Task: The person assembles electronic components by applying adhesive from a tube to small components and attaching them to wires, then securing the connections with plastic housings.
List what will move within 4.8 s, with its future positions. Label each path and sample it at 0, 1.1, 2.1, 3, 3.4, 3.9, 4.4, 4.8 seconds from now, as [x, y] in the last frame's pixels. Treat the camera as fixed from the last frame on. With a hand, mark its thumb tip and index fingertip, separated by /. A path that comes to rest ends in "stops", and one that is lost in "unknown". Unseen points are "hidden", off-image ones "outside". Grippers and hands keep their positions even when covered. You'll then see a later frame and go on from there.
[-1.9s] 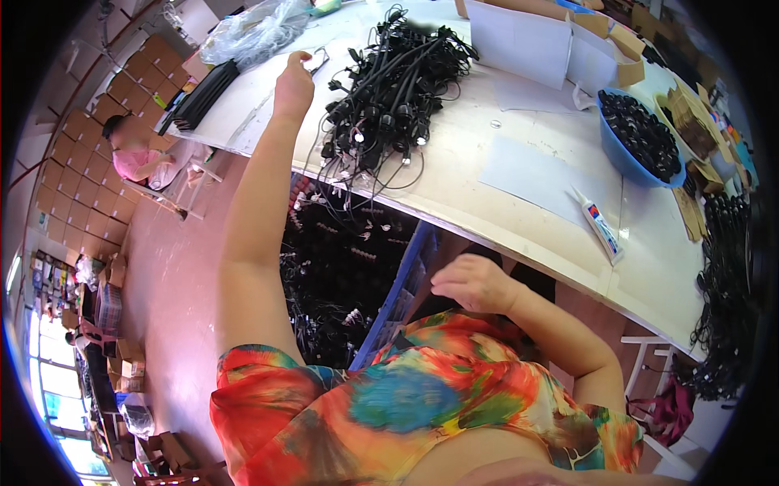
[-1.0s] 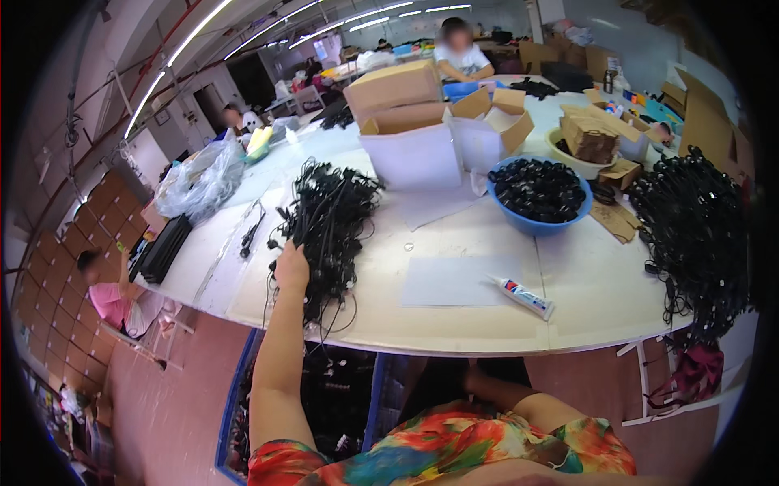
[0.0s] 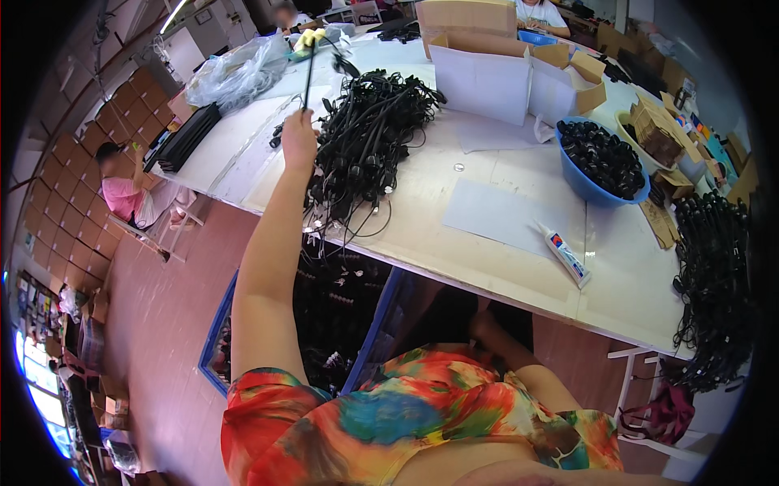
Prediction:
black gooseneck lamp with round head and wire: [307, 91] [383, 179] [433, 262] [494, 331] [492, 339] [497, 308] [501, 304] [501, 313]
left hand: [309, 113]/[310, 114] [346, 220]/[359, 199] [433, 271]/[442, 250] [492, 345]/[499, 339] [495, 350]/[498, 343] [459, 307]/[456, 289] [465, 299]/[466, 301] [471, 300]/[475, 303]
right hand: [475, 330]/[477, 330] [504, 332]/[503, 321] [473, 339]/[475, 329] [498, 342]/[500, 319] [491, 322]/[494, 300] [488, 309]/[493, 312] [493, 304]/[492, 295] [487, 315]/[486, 306]

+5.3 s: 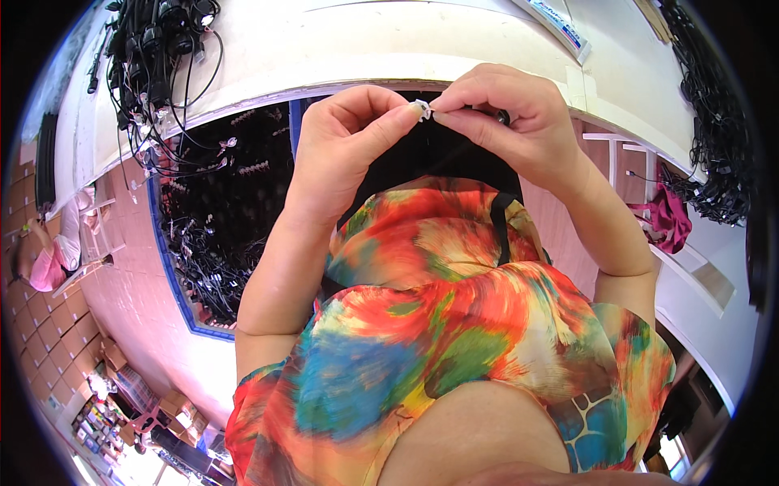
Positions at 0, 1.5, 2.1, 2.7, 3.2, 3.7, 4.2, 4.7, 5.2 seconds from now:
black gooseneck lamp with round head and wire: [487, 114] [443, 114] [365, 124] [405, 147] [420, 160] [424, 159] [424, 158] [442, 122] [389, 106]
white adhesive tube: [553, 23] [553, 23] [538, 13] [530, 188] [532, 201] [529, 203] [551, 192] [545, 139] [521, 17]
left hand: [414, 114]/[414, 114] [463, 152]/[462, 113] [416, 130]/[406, 127] [441, 167]/[430, 154] [448, 188]/[444, 170] [449, 186]/[446, 167] [452, 182]/[447, 167] [490, 152]/[483, 121] [422, 149]/[444, 98]
right hand: [451, 120]/[446, 108] [490, 99]/[478, 84] outside [489, 178]/[510, 193] [495, 186]/[501, 202] [490, 186]/[493, 205] [501, 164]/[501, 187] [547, 132]/[524, 133] [514, 50]/[522, 46]

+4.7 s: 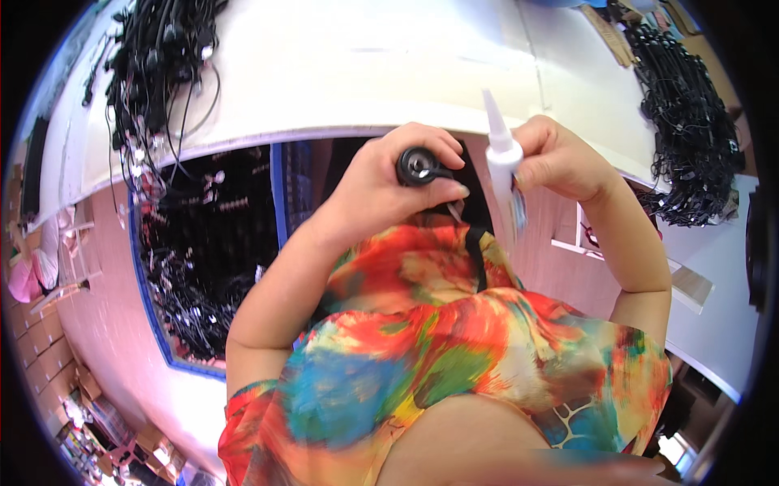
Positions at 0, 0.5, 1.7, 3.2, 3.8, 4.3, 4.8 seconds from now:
black gooseneck lamp with round head and wire: [417, 166] [375, 154] [400, 148] [305, 86] [350, 90] [355, 85] [385, 113]
white adhesive tube: [506, 176] [484, 58] stops
small clear round lens: hidden hidden hidden [305, 81] [351, 89] [356, 83] [386, 112]
black plastic ring cap: hidden hidden hidden hidden hidden outside [564, 75]
left hand: [459, 191]/[453, 165] [402, 192]/[420, 147] [452, 160]/[450, 110] [315, 106]/[323, 71] [369, 107]/[371, 87] [374, 111]/[379, 85] [405, 139]/[410, 111]
right hand: [508, 170]/[489, 173] [481, 98]/[488, 93] [371, 197]/[369, 200] [300, 1]/outside outside outside [575, 76]/[566, 67]

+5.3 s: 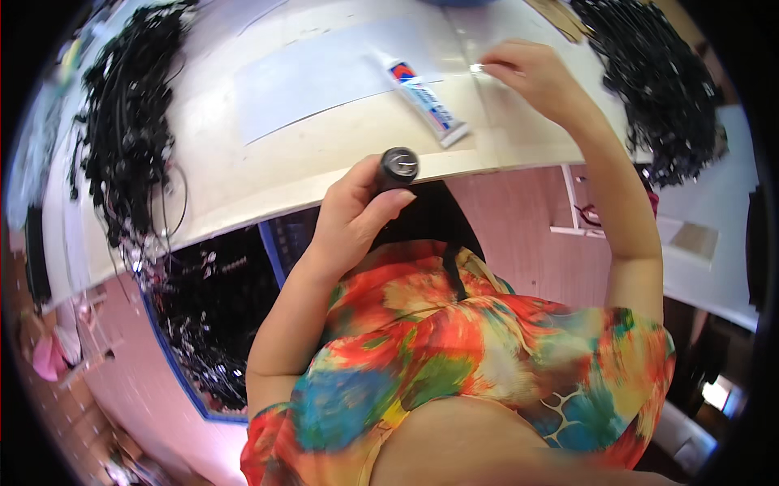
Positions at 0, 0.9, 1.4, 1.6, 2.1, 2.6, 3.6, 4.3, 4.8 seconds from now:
black gooseneck lamp with round head and wire: [396, 169] [411, 192] [405, 200] [404, 199] [402, 228] [425, 198] [411, 166] [402, 148] [284, 71]
black plastic ring cap: [497, 67] [421, 185] [420, 170] [423, 191] [415, 241] [444, 195] [431, 166] [412, 143] [239, 64]
left hand: [408, 199]/[415, 171] [424, 223]/[419, 184] [434, 233]/[413, 202] [429, 235]/[417, 198] [412, 256]/[419, 216] [433, 227]/[425, 192] [434, 198]/[412, 165] [417, 178]/[419, 165] [258, 97]/[326, 58]
right hand: [497, 66]/[493, 59] [456, 188]/[420, 156] [441, 176]/[413, 155] [437, 190]/[394, 161] [438, 239]/[385, 216] [456, 230]/[446, 180] [435, 211]/[449, 149] [414, 154]/[414, 124] [423, 265]/[415, 261]

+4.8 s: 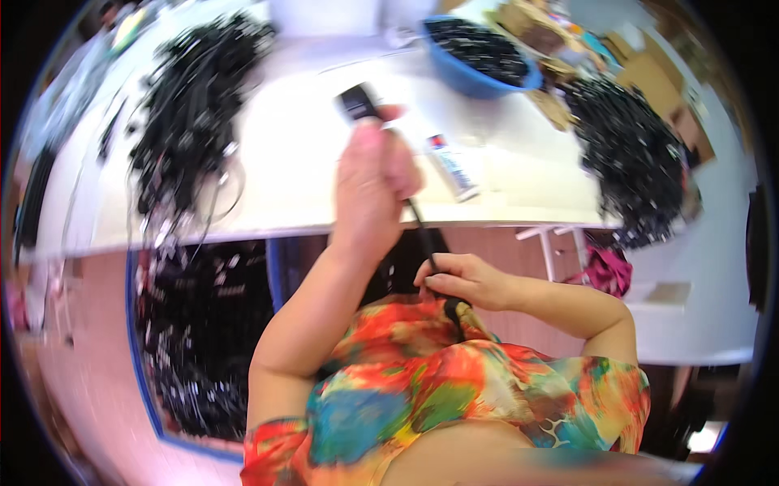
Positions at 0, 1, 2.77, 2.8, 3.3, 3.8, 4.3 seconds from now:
black gooseneck lamp with round head and wire: [365, 115] [458, 224] [459, 220] [458, 223] [407, 199] [419, 184] [485, 202]
small clear round lens: hidden hidden [471, 214] [473, 216] [409, 193] [426, 159] hidden
black plastic ring cap: [354, 98] [474, 213] [477, 223] [479, 240] hidden hidden hidden
left hand: [366, 122]/[402, 114] [467, 244]/[459, 228] [466, 239]/[456, 226] [465, 239]/[455, 226] [413, 219]/[415, 208] [424, 179]/[426, 180] [488, 202]/[485, 199]
right hand: [431, 281]/[422, 283] [476, 236]/[464, 199] [473, 220]/[479, 203] [473, 223]/[481, 207] [461, 237]/[457, 234] [409, 254]/[411, 240] [390, 286]/[383, 282]

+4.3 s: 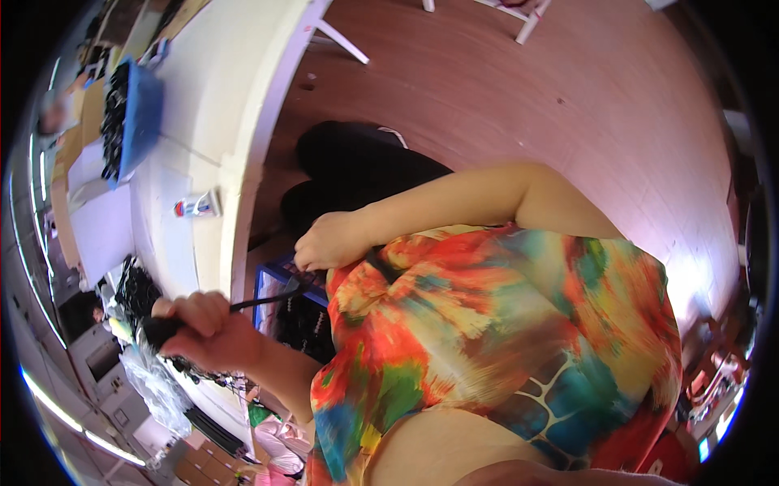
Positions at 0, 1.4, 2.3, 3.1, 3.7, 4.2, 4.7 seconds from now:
black gooseneck lamp with round head and wire: [164, 330] [202, 312] [221, 250] [239, 252] [249, 264] [229, 251] [217, 276]
small clear round lens: hidden [201, 310] [217, 243] hidden hidden hidden hidden
black plastic ring cap: hidden [112, 108] [184, 266] [206, 280] [222, 291] [191, 292] [197, 282]
left hand: [158, 357]/[168, 310] [207, 329]/[216, 292] [235, 261]/[230, 245] [254, 262]/[245, 241] [261, 272]/[249, 248] [248, 258]/[234, 240] [247, 262]/[230, 248]
right hand: [310, 273]/[310, 269] [112, 109]/[117, 107] [196, 263]/[170, 267] [225, 295]/[195, 272] [241, 293]/[209, 287] [207, 307]/[187, 280] [207, 299]/[201, 255]

